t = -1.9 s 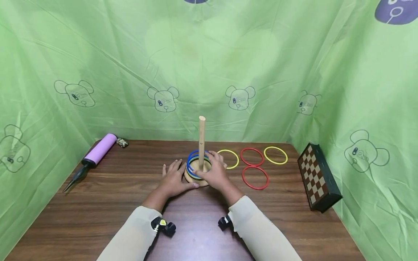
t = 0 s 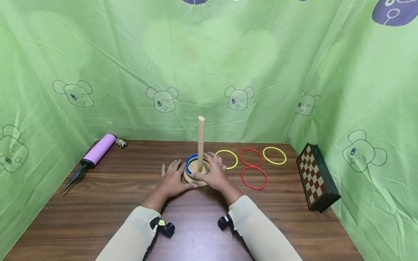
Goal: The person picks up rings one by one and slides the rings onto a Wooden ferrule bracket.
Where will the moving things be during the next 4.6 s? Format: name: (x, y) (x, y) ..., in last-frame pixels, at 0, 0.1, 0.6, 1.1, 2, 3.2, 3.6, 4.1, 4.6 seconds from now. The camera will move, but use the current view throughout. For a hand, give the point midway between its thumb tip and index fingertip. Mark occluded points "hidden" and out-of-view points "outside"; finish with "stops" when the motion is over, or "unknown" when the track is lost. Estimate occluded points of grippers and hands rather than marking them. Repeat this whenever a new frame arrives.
right hand: (196, 164) (196, 163) (207, 158) (219, 155) (224, 161) (224, 163) (224, 161) (224, 157) (223, 155)

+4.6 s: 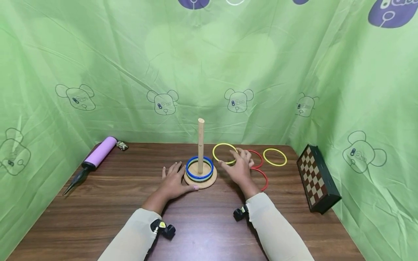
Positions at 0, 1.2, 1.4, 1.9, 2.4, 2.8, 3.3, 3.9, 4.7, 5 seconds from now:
yellow plastic ring: (225, 153) (223, 139) (223, 135) (223, 129) (221, 120) (214, 117) (205, 133) (204, 147) (201, 158) (200, 161)
right hand: (224, 156) (222, 144) (221, 140) (221, 133) (219, 125) (213, 124) (205, 138) (203, 152) (201, 164) (201, 167)

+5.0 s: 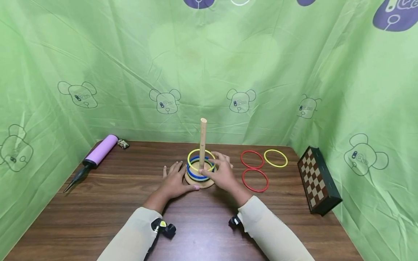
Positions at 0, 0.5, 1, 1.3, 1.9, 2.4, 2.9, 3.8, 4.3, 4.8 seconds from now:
right hand: (202, 166) (202, 169) (201, 171) (201, 171) (201, 171) (201, 169) (203, 169) (227, 156) (246, 151) (259, 149)

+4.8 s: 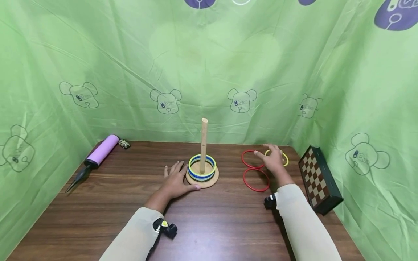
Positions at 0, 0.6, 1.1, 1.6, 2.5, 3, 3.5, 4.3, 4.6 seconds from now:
yellow plastic ring: (276, 158) (276, 158) (277, 158) (276, 158) (271, 152) (265, 149) (257, 144) (238, 146) (232, 147)
right hand: (259, 148) (267, 152) (272, 156) (274, 158) (269, 150) (264, 146) (254, 142) (236, 145) (229, 146)

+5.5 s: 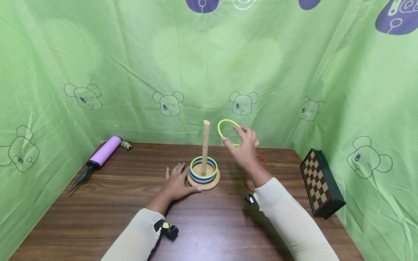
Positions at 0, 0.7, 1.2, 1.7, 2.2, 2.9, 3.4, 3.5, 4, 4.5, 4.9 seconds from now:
yellow plastic ring: (231, 133) (220, 124) (209, 132) (208, 146) (205, 155) (204, 160) (204, 163) stops
right hand: (227, 132) (217, 124) (207, 134) (205, 146) (202, 155) (200, 163) (200, 165) stops

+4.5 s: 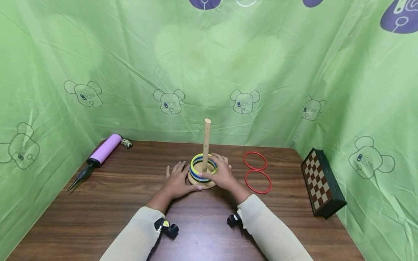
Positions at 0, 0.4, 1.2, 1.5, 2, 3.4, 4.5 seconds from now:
right hand: (201, 166) (202, 167) (202, 166) (203, 165) (214, 167) (255, 175) (256, 185)

